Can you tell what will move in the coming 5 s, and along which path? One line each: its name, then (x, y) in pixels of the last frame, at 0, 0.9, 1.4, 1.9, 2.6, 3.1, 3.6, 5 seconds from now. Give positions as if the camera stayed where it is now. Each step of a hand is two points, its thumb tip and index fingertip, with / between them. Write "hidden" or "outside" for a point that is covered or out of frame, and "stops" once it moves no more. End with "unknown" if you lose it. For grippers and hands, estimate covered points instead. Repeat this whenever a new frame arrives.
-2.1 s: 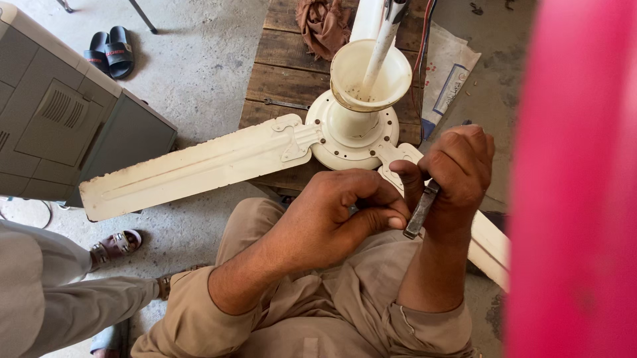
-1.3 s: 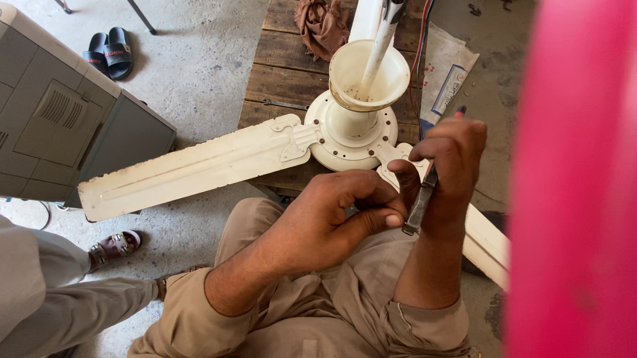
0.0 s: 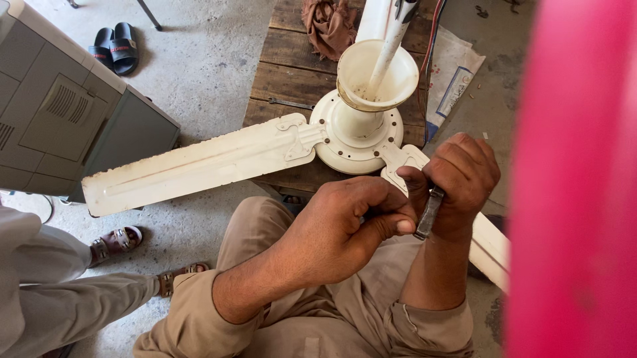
red-handled pliers: (435, 197) (429, 179) (423, 184) (427, 189) (420, 192) (425, 197) (425, 204) (427, 208)
thin metal cotter pin: hidden (416, 221) hidden hidden (415, 232) (416, 238) hidden hidden
left hand: (406, 224)/(405, 217) (402, 218)/(397, 206) (400, 216)/(394, 205) (402, 224)/(394, 214) (396, 225)/(390, 215) (398, 232)/(394, 221) (397, 246)/(394, 237) (394, 245)/(392, 235)
right hand: (391, 165)/(435, 177) (385, 146)/(413, 145) (376, 152)/(409, 156) (383, 157)/(414, 154) (376, 161)/(401, 163) (378, 161)/(406, 164) (379, 169)/(409, 163) (389, 164)/(411, 166)

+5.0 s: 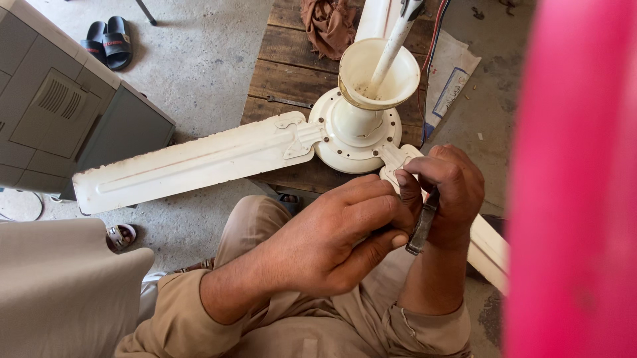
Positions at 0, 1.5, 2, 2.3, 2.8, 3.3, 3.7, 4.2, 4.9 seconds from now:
red-handled pliers: (430, 207) (426, 207) (427, 209) (422, 195) (449, 214) (451, 215) (451, 209) (459, 204) (457, 183)
thin metal cotter pin: hidden hidden hidden hidden (380, 199) (387, 187) (393, 186) (404, 183) (387, 157)
left hand: (400, 243)/(398, 233) (392, 243)/(389, 231) (398, 241)/(392, 235) (386, 231)/(387, 221) (363, 196)/(361, 188) (374, 195)/(372, 184) (385, 192)/(377, 181) (393, 183)/(390, 179) (379, 159)/(372, 155)
right hand: (393, 163)/(415, 165) (385, 168)/(416, 163) (390, 172)/(412, 165) (388, 160)/(417, 144) (399, 220)/(396, 181) (391, 193)/(400, 180) (399, 191)/(403, 180) (415, 187)/(414, 178) (443, 181)/(438, 139)

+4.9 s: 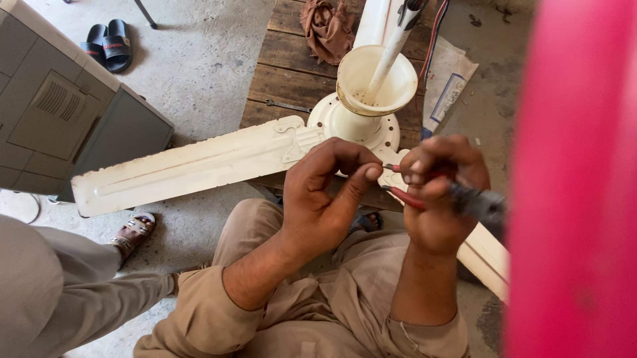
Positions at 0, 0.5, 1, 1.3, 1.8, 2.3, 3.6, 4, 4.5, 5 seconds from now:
red-handled pliers: (453, 194) (420, 140) (371, 167) (356, 167) (359, 164) (362, 168) (371, 172) (374, 172) stops
thin metal cotter pin: (384, 166) (373, 148) (349, 128) (344, 126) (349, 131) hidden (354, 133) (360, 129) hidden hidden
left hand: (376, 168)/(370, 164) (361, 152)/(356, 145) (340, 137)/(334, 125) (334, 139)/(330, 125) (338, 141)/(337, 131) (340, 140)/(338, 131) (348, 137)/(344, 129) (351, 133)/(349, 124) (355, 136)/(353, 128) (356, 138)/(358, 127)
right hand: (439, 192)/(434, 149) (399, 155)/(404, 117) (358, 194)/(367, 148) (347, 192)/(355, 144) (350, 186)/(358, 167) (352, 192)/(364, 172) (360, 192)/(370, 182) (359, 197)/(371, 191) (359, 197)/(374, 188) (366, 197)/(378, 191)

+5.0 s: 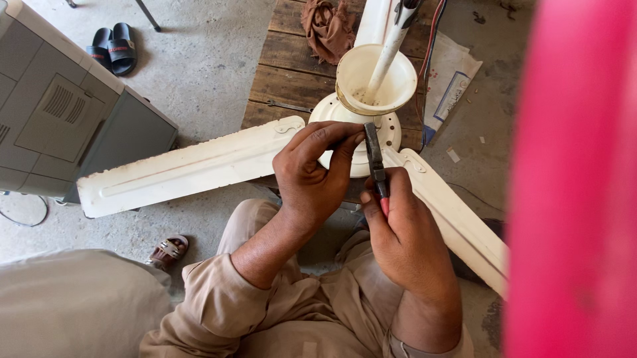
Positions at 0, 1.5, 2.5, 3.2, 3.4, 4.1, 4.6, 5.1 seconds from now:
red-handled pliers: (378, 172) (391, 157) (398, 166) (384, 159) (388, 162) (400, 173) (384, 157) (403, 148)
thin metal cotter pin: hidden (362, 114) hidden (367, 172) (373, 176) (388, 188) hidden hidden
left hand: (355, 135)/(356, 124) (349, 120)/(346, 110) (364, 184)/(369, 175) (355, 173)/(354, 163) (360, 176)/(358, 166) (373, 193)/(372, 182) (360, 170)/(359, 158) (372, 140)/(369, 129)
right hand: (366, 195)/(378, 188) (376, 170)/(375, 151) (380, 152)/(396, 143) (371, 147)/(382, 139) (355, 148)/(381, 146) (366, 139)/(396, 162) (368, 148)/(379, 129) (391, 137)/(407, 113)

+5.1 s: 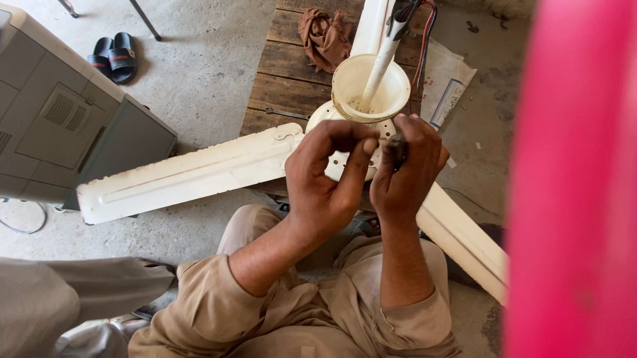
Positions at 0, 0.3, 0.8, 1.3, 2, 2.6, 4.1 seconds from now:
red-handled pliers: (397, 150) (422, 141) (417, 136) (416, 137) (418, 134) stops
left hand: (366, 140)/(364, 130) (390, 60)/(387, 56) (384, 29)/(403, 16) (386, 30)/(409, 10) (389, 29)/(409, 10) (385, 35)/(408, 16) (386, 41)/(405, 25)
right hand: (385, 139)/(401, 117) (410, 133)/(407, 124) (405, 129)/(401, 127) (403, 129)/(397, 129) stops

